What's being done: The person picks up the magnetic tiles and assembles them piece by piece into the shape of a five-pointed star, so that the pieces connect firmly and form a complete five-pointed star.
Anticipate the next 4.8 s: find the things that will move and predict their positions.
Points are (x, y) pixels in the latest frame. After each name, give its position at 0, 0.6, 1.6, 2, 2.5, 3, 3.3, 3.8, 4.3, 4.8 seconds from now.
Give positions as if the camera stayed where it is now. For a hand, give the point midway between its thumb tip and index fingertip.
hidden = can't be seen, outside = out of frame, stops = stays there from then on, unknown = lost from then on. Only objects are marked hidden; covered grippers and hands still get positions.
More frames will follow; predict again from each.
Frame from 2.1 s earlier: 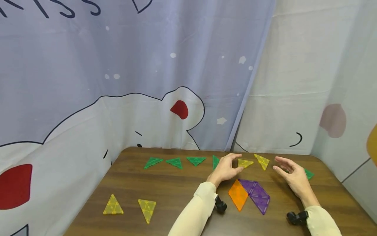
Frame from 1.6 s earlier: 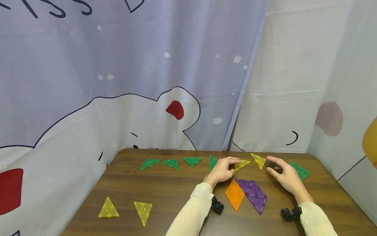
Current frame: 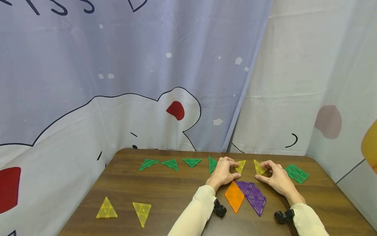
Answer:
green triangle tile: (192, 162) (192, 162) (192, 162) (192, 162) (192, 162) (192, 162) (195, 162) (198, 167) (203, 171) (205, 171)
left hand: (238, 169) (241, 170) (240, 165) (228, 157) (202, 159) (191, 159) (190, 163) (196, 170) (204, 174) (206, 173)
right hand: (254, 170) (248, 170) (252, 164) (249, 159) (230, 157) (212, 160) (210, 166) (210, 170) stops

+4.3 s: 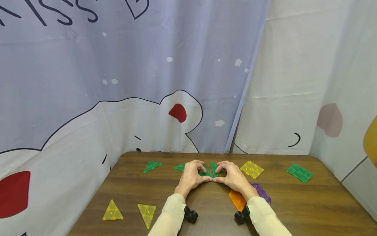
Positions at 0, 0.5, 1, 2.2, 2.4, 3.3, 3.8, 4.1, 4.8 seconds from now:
green triangle tile: (151, 166) (151, 166) (151, 166) (151, 166) (151, 166) (156, 167) (157, 171) (163, 174) (174, 177)
green triangle tile: (180, 168) (180, 168) (180, 168) (180, 168) (180, 168) (187, 173) (187, 173) (187, 177) (185, 177)
left hand: (207, 175) (209, 174) (209, 172) (161, 162) (157, 164) (152, 173) (155, 175) (162, 174) (175, 177)
right hand: (212, 175) (212, 174) (211, 172) (187, 168) (185, 170) (186, 178) (186, 178) (184, 177) (181, 178)

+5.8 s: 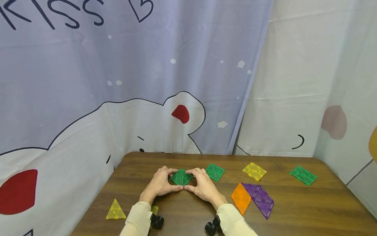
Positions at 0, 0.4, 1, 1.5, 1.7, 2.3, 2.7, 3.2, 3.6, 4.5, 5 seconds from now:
yellow triangle tile: (115, 212) (115, 212) (115, 212) (115, 212) (115, 212) (125, 212) (134, 214) (153, 214) (159, 214) stops
yellow triangle tile: (155, 210) (155, 210) (155, 210) (155, 210) (155, 210) (155, 210) (155, 210) (162, 209) (169, 211) stops
left hand: (179, 177) (174, 169) (153, 177) (133, 190) (129, 195) (133, 203) (142, 207) (158, 208) (165, 209) stops
right hand: (183, 178) (186, 171) (180, 182) (172, 197) (169, 202) (166, 208) stops

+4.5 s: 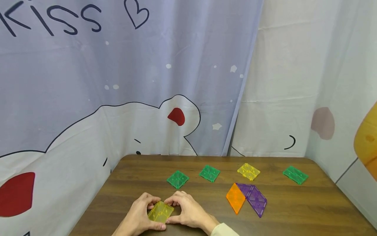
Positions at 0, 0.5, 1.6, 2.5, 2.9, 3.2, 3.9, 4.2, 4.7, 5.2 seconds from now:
orange and purple tile assembly: (247, 197) (247, 197) (247, 197) (239, 198) (231, 201) (231, 202) (230, 202) stops
left hand: (163, 210) (163, 209) (199, 194) (217, 200) (216, 201) (215, 203) (216, 201) (218, 202) stops
right hand: (163, 211) (164, 210) (239, 181) (247, 195) (242, 199) stops

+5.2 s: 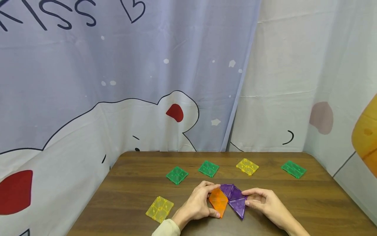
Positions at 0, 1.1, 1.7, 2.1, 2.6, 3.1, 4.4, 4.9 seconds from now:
left hand: (218, 199) (214, 196) (212, 192) (213, 193) (216, 194) (218, 199) stops
right hand: (241, 196) (242, 197) (243, 195) (241, 196) (238, 201) (235, 202) (256, 180) (293, 169)

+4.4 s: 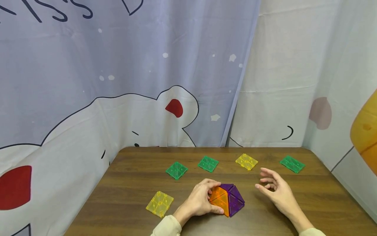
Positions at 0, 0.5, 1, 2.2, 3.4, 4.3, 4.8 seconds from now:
orange and purple tile assembly: (227, 199) (228, 199) (227, 199) (226, 202) (225, 209) stops
green rhombus tile pair: (292, 164) (292, 164) (292, 164) (278, 176) (254, 187) (245, 186) (246, 185)
left hand: (220, 196) (220, 196) (219, 197) (217, 198) (232, 181) (235, 184) (236, 182)
right hand: (255, 176) (292, 165) (295, 162) (273, 173) (251, 184) stops

